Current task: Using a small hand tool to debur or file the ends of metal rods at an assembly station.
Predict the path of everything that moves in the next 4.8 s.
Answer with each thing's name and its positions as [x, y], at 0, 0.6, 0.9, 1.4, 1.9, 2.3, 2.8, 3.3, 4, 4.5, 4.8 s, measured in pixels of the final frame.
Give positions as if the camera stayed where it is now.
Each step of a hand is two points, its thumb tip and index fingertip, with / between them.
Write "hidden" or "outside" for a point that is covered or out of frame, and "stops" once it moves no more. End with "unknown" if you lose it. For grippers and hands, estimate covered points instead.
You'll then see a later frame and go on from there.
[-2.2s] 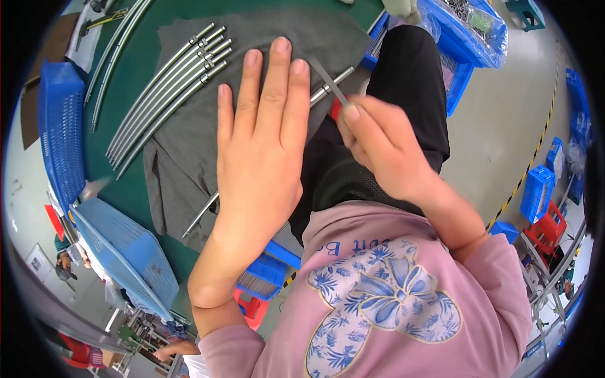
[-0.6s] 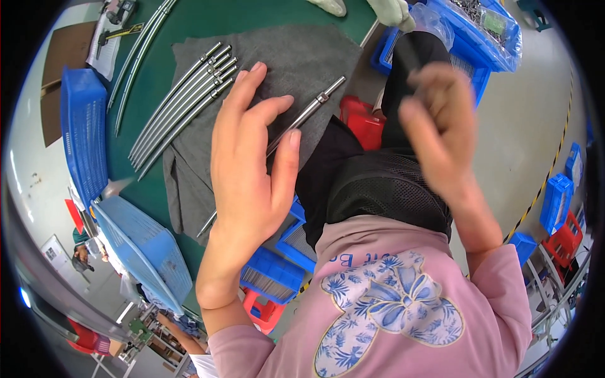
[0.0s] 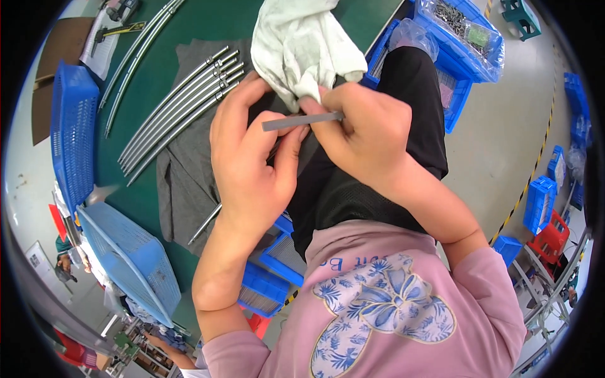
steel rod with collar: [264, 154] [262, 157] [263, 158] [265, 160] [272, 163] [276, 162] [283, 187] [265, 204] [232, 187] [214, 177] [241, 160]
small flat hand file: [307, 119] [337, 11] [403, 10] [381, 68] [390, 77] [397, 84] [469, 125] [503, 170] [399, 89] [371, 124] [347, 77]
white work gloves: [302, 49] [295, 16] outside stops
left hand: [297, 130]/[290, 124] [295, 127]/[288, 123] [293, 132]/[288, 126] [293, 134]/[290, 131] [295, 141]/[295, 138] [296, 141]/[297, 136] [312, 163]/[313, 154] [317, 185]/[323, 189] [18, 174]/[26, 138] [116, 199]/[118, 187] [167, 232]/[169, 209]
right hand: [310, 104]/[328, 105] [338, 14]/[355, 1] [371, 13]/outside [333, 96]/[346, 83] [341, 105]/[342, 93] [351, 107]/[346, 92] [384, 136]/[383, 117] [418, 170]/[416, 139] [356, 130]/[336, 110] [343, 158]/[341, 169] [331, 98]/[334, 122]

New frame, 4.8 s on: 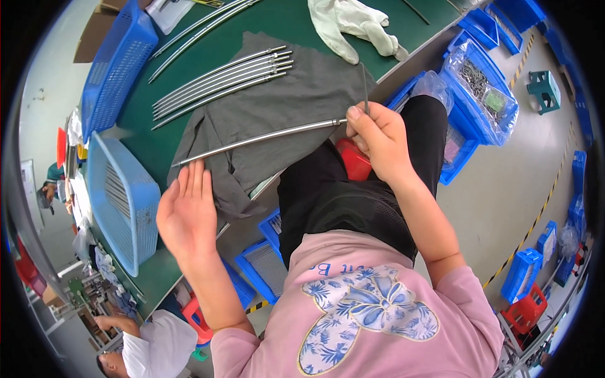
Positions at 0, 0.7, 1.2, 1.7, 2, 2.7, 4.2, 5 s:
steel rod with collar: [263, 138] [283, 140] [281, 147] [285, 148] stops
small flat hand file: [366, 97] [375, 105] [373, 137] [360, 133] [364, 135] [361, 136] [357, 141] [351, 121]
left hand: [171, 180]/[180, 164] [331, 133]/[336, 123] [332, 130]/[331, 122] [330, 129]/[334, 119] [332, 129]/[336, 121] [335, 131]/[332, 128] stops
right hand: [349, 110]/[346, 131] [370, 113]/[367, 132] [372, 161]/[368, 142] [379, 170]/[363, 134] [381, 170]/[366, 140] [376, 183]/[360, 141] [360, 175]/[350, 138] [359, 167]/[346, 129]

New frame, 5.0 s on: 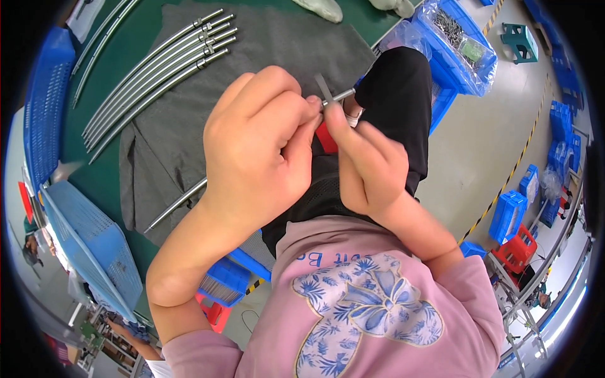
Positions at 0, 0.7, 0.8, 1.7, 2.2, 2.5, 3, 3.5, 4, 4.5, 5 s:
small flat hand file: [327, 94] [333, 121] [321, 96] [357, 119] [341, 120] [338, 118] [337, 114] [334, 107] [326, 94] [322, 88] [348, 134]
left hand: [307, 115]/[304, 115] [305, 116]/[300, 119] [304, 115]/[298, 118] [297, 123]/[307, 105] [298, 121]/[307, 101] [297, 123]/[309, 101] [304, 112]/[308, 102] [306, 113]/[308, 106] [302, 120]/[309, 106] [305, 110]/[306, 108] [299, 119]/[306, 103]
right hand: [343, 149]/[324, 108] [343, 161]/[327, 122] [339, 155]/[323, 114] [375, 171]/[367, 131] [373, 172]/[352, 136] [368, 169]/[347, 134] [360, 163]/[342, 127] [355, 167]/[337, 121] [358, 165]/[338, 116] [367, 164]/[339, 118] [371, 182]/[355, 141]

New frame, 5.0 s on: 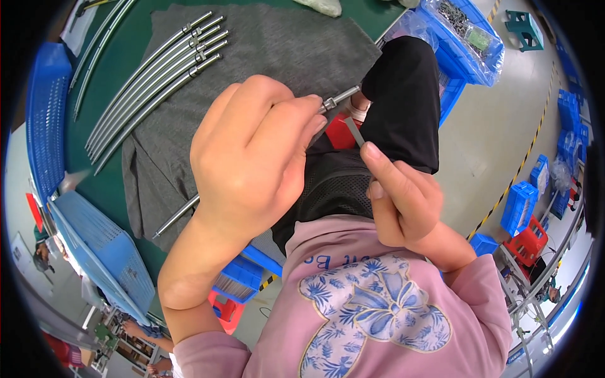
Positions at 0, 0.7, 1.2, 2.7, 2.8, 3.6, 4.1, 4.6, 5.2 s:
small flat hand file: [356, 134] [338, 97] [343, 97] [339, 86] [348, 106] [344, 107] [338, 100] [364, 142] [348, 108]
left hand: [304, 122]/[310, 107] [309, 121]/[314, 107] [311, 119]/[316, 104] [314, 119]/[316, 110] [316, 117]/[315, 110] [315, 115]/[313, 114] [311, 114]/[309, 112] stops
right hand: [381, 183]/[364, 143] [360, 157]/[340, 114] [354, 151]/[336, 112] [357, 141]/[340, 107] [358, 149]/[345, 118] [355, 149]/[342, 117] [352, 144]/[339, 114] [364, 169]/[358, 146] [362, 160]/[351, 125]

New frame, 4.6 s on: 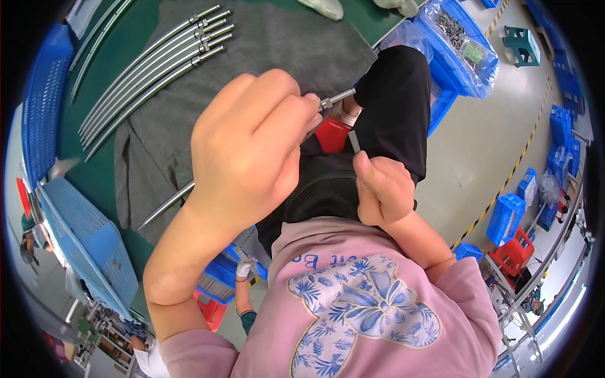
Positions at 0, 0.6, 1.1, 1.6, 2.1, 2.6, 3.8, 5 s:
small flat hand file: [355, 144] [343, 109] [343, 111] [344, 115] [333, 102] [379, 130] [348, 52] [388, 109]
white work gloves: [326, 8] [326, 8] [326, 8] [326, 8] [326, 8] [326, 8] [317, 27] [349, 1]
right hand: [354, 171]/[350, 147] [353, 161]/[345, 125] [361, 160]/[348, 124] [363, 168]/[348, 130] [355, 162]/[337, 121] [378, 161]/[394, 112] [329, 100]/[348, 94] [386, 150]/[389, 107]

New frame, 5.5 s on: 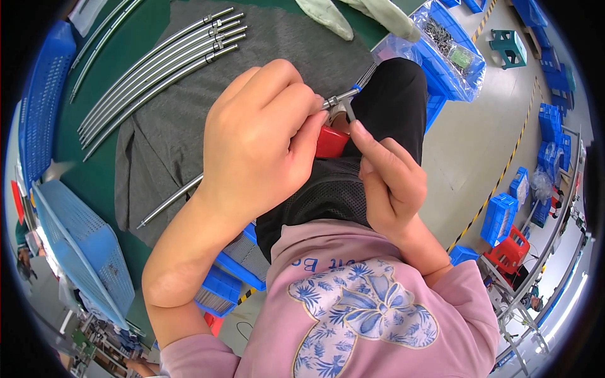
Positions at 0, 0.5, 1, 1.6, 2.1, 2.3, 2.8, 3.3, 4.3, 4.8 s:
small flat hand file: [350, 112] [341, 109] [343, 113] [326, 84] [325, 84] [330, 101] [360, 123] [346, 117] [336, 110] [335, 108]
left hand: [310, 112]/[310, 108] [311, 111]/[310, 110] [311, 111]/[309, 112] [307, 117]/[303, 116] [303, 114]/[299, 113] [307, 117]/[303, 116] [301, 109]/[303, 102] [308, 119]/[312, 106] [311, 116]/[316, 105] [314, 115]/[313, 114]
right hand: [369, 161]/[356, 125] [368, 159]/[346, 123] [370, 164]/[348, 133] [344, 140]/[327, 100] [336, 132]/[323, 98] [340, 141]/[330, 108] [361, 160]/[363, 130] [353, 158]/[353, 127] [346, 141]/[335, 117] [355, 156]/[338, 118]

